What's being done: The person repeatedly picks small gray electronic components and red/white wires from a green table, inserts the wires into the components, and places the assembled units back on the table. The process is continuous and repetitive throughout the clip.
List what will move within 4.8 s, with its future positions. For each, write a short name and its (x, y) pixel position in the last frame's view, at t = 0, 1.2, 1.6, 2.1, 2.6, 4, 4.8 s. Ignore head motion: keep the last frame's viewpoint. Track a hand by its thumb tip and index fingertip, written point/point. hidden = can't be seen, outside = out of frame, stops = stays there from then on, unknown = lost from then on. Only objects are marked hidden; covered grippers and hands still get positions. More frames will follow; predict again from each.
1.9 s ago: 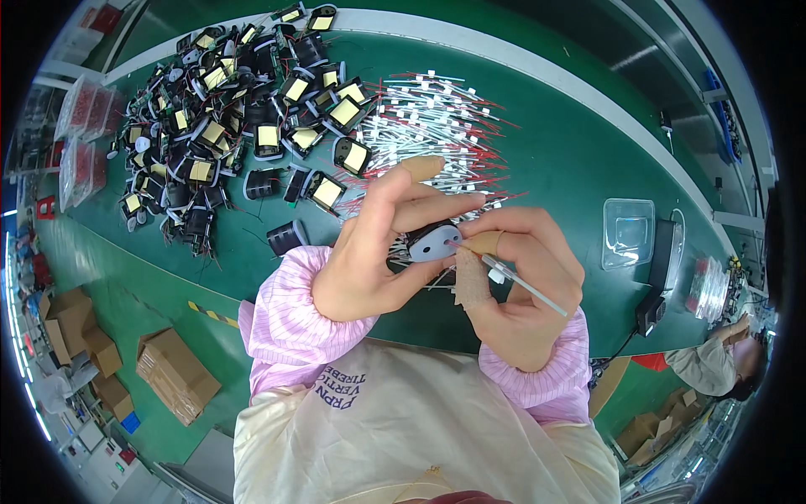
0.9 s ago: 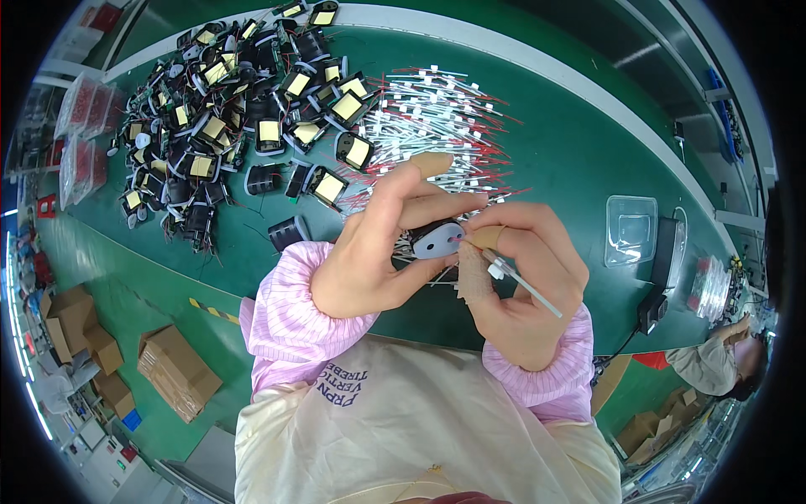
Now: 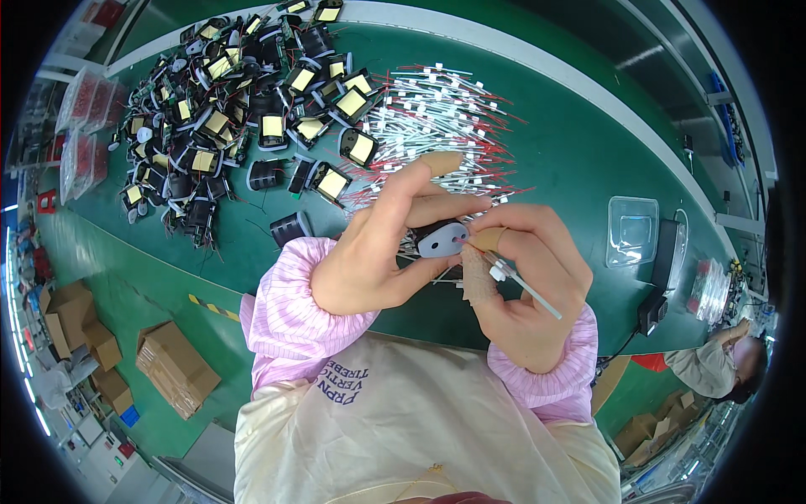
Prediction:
black component with gray cap: (441, 238) (444, 243) (453, 245) (450, 244) (441, 230) (447, 238) (417, 216)
red and white wire with connector: (509, 271) (516, 262) (510, 281) (509, 287) (495, 262) (491, 298) (490, 223)
left hand: (438, 258)/(449, 151) (445, 261)/(449, 151) (444, 263)/(449, 158) (449, 256)/(451, 154) (454, 248)/(457, 162) (454, 290)/(465, 207) (436, 242)/(452, 191)
right hand: (469, 249)/(483, 239) (474, 249)/(483, 240) (472, 256)/(485, 249) (473, 260)/(485, 251) (468, 261)/(483, 235) (464, 296)/(476, 262) (492, 231)/(492, 215)

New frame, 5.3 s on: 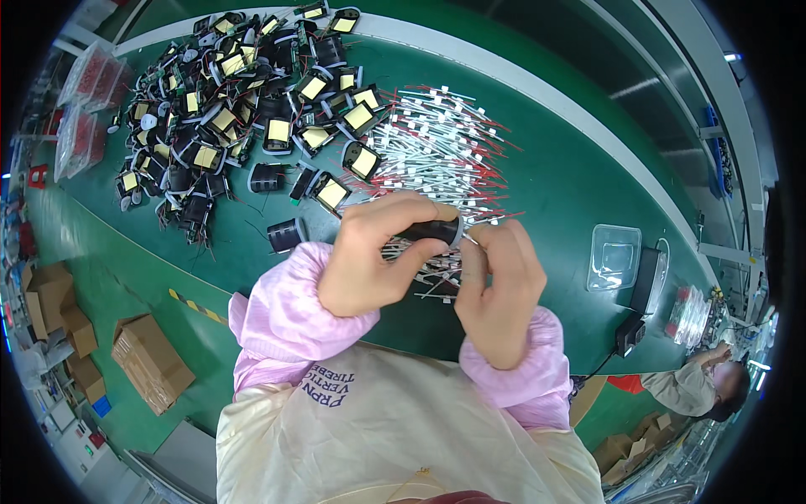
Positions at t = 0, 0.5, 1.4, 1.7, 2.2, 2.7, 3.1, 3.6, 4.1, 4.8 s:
black component with gray cap: (435, 232) (492, 146) (666, 164) stops
red and white wire with connector: (474, 241) (531, 167) hidden hidden hidden hidden hidden hidden hidden hidden
black component with gray cap: (361, 160) (352, 161) (352, 174) (356, 184) (442, 224) (438, 225) (430, 216) (436, 229) (434, 241) (436, 249)
red and white wire with connector: hidden hidden hidden (462, 299) (497, 273) (501, 273) (502, 259) (537, 245) (521, 270) (523, 286)
left hand: (433, 250)/(449, 217) (363, 155)/(354, 139) (360, 172)/(341, 148) (362, 186)/(358, 169) (456, 290)/(455, 276) (447, 280)/(449, 276) (444, 269)/(444, 265) (438, 245)/(449, 174) (443, 254)/(425, 153) (452, 265)/(429, 163)
right hand: (470, 240)/(474, 238) (524, 161)/(517, 167) (452, 300)/(455, 295) (476, 301)/(475, 296) (478, 280)/(485, 265) (475, 282)/(485, 262) (455, 275)/(461, 255) (495, 244)/(503, 235) (472, 257)/(483, 243) (470, 267)/(485, 255)

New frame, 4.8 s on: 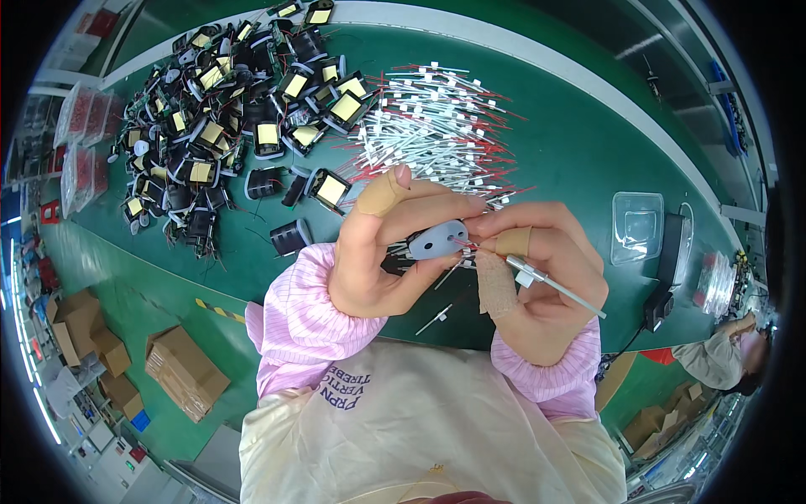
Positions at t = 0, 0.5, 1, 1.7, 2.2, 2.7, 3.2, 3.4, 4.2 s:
black component with gray cap: (437, 239) (438, 241) (436, 241) (440, 239) (440, 229) (435, 245) (426, 237) (428, 255) (459, 177)
red and white wire with connector: (535, 273) (536, 281) (529, 282) (516, 273) (512, 246) (497, 251) (490, 231) (484, 251) (515, 190)
left hand: (458, 255)/(406, 150) (458, 259)/(406, 149) (455, 256)/(411, 149) (457, 259)/(408, 149) (448, 241)/(458, 185) (451, 266)/(468, 210) (454, 274)/(463, 210) (448, 277)/(461, 232) (417, 200)/(402, 152)
right hand: (476, 256)/(490, 243) (472, 265)/(489, 245) (470, 260)/(486, 245) (467, 252)/(484, 243) (468, 248)/(482, 220) (485, 259)/(488, 239) (486, 244)/(491, 230) (485, 259)/(490, 244) (508, 184)/(504, 182)

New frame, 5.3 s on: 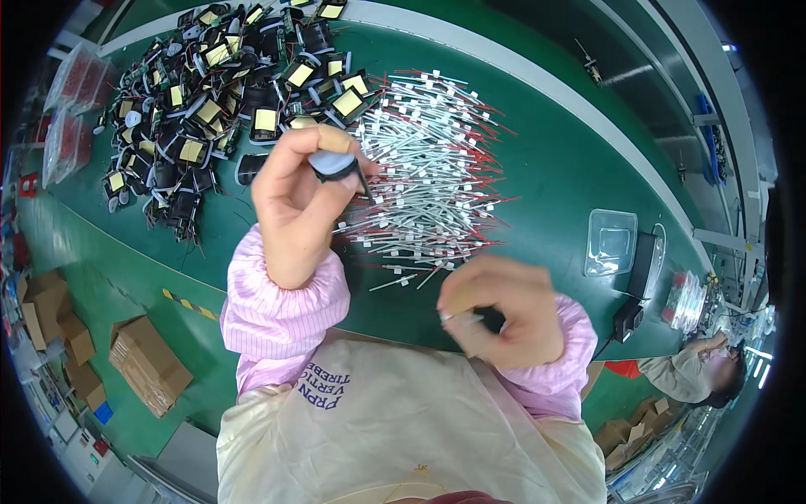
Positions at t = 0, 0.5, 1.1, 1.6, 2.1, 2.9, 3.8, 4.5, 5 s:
black component with gray cap: (336, 169) (403, 238) (399, 240) (415, 210) (427, 218) (429, 230) stops
red and white wire with connector: (451, 315) (482, 254) (491, 254) (500, 240) (520, 228) (510, 260) (502, 263) (501, 263) (484, 257)
left hand: (349, 181)/(347, 145) (424, 261)/(433, 259) (430, 263)/(432, 261) (439, 250)/(443, 238) (439, 232)/(415, 124) (449, 244)/(439, 151) (442, 251)/(428, 158) (444, 252)/(434, 163) (439, 247)/(424, 144)
right hand: (449, 318)/(447, 310) (467, 267)/(474, 247) (474, 264)/(481, 248) (454, 252)/(457, 237) (468, 228)/(474, 214) (461, 246)/(471, 234) (461, 247)/(472, 237) (460, 249)/(471, 238) (450, 245)/(456, 227)

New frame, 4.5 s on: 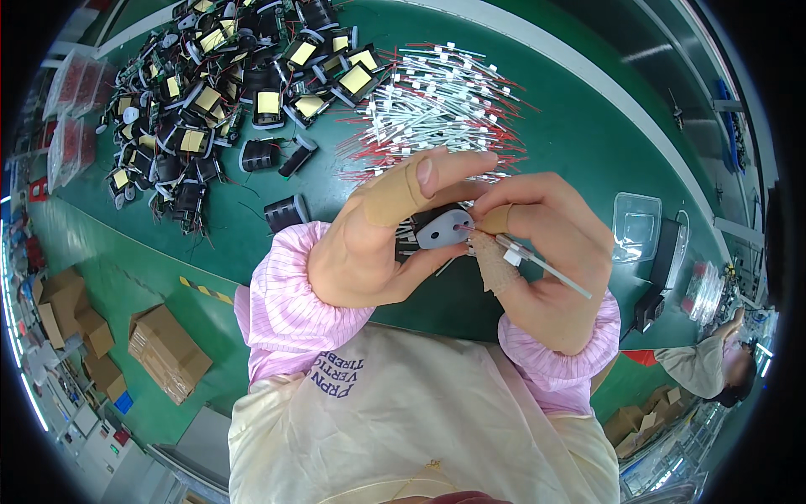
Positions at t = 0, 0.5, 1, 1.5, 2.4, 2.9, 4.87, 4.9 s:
black component with gray cap: (442, 227) (427, 220) (420, 232) (428, 234) (453, 208) (460, 161) (618, 34) (618, 34)
red and white wire with connector: (525, 255) (506, 247) (499, 226) (494, 224) (500, 222) (524, 170) hidden hidden
black component with gray cap: (287, 213) (287, 213) (287, 213) (287, 213) (287, 213) (287, 213) (400, 224) (397, 221)
left hand: (462, 240)/(448, 146) (457, 234)/(436, 123) (458, 270)/(479, 154) (452, 261)/(470, 193) (458, 230)/(461, 190) (430, 212)/(423, 140) (446, 236)/(450, 230) (444, 235)/(448, 230)
right hand: (480, 237)/(492, 227) (469, 233)/(476, 214) (482, 230)/(486, 213) (483, 230)/(487, 215) (484, 216)/(496, 216) (508, 165)/(511, 161) (484, 237)/(497, 209) (490, 235)/(504, 205)

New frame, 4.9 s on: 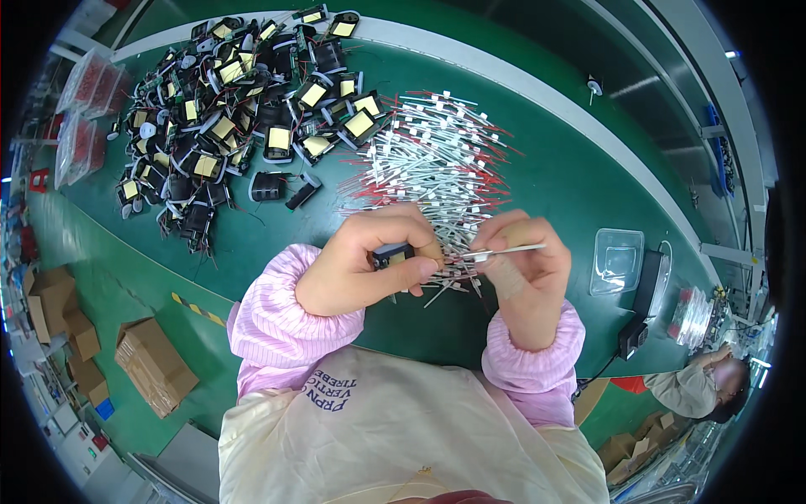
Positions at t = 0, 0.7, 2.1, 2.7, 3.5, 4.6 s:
black component with gray cap: (392, 256) (413, 249) (440, 251) (437, 253) stops
red and white wire with connector: (489, 253) (525, 250) (523, 279) (514, 285) (508, 289) (485, 288)
left hand: (432, 269)/(436, 265) (430, 275)/(454, 227) (439, 261)/(422, 164) (438, 266)/(417, 162) (429, 271)/(416, 157) (428, 267)/(426, 163)
right hand: (472, 270)/(485, 244) (477, 251)/(485, 242) (473, 266)/(482, 254) (465, 270)/(479, 258) (464, 268)/(477, 258) (452, 265)/(466, 256)

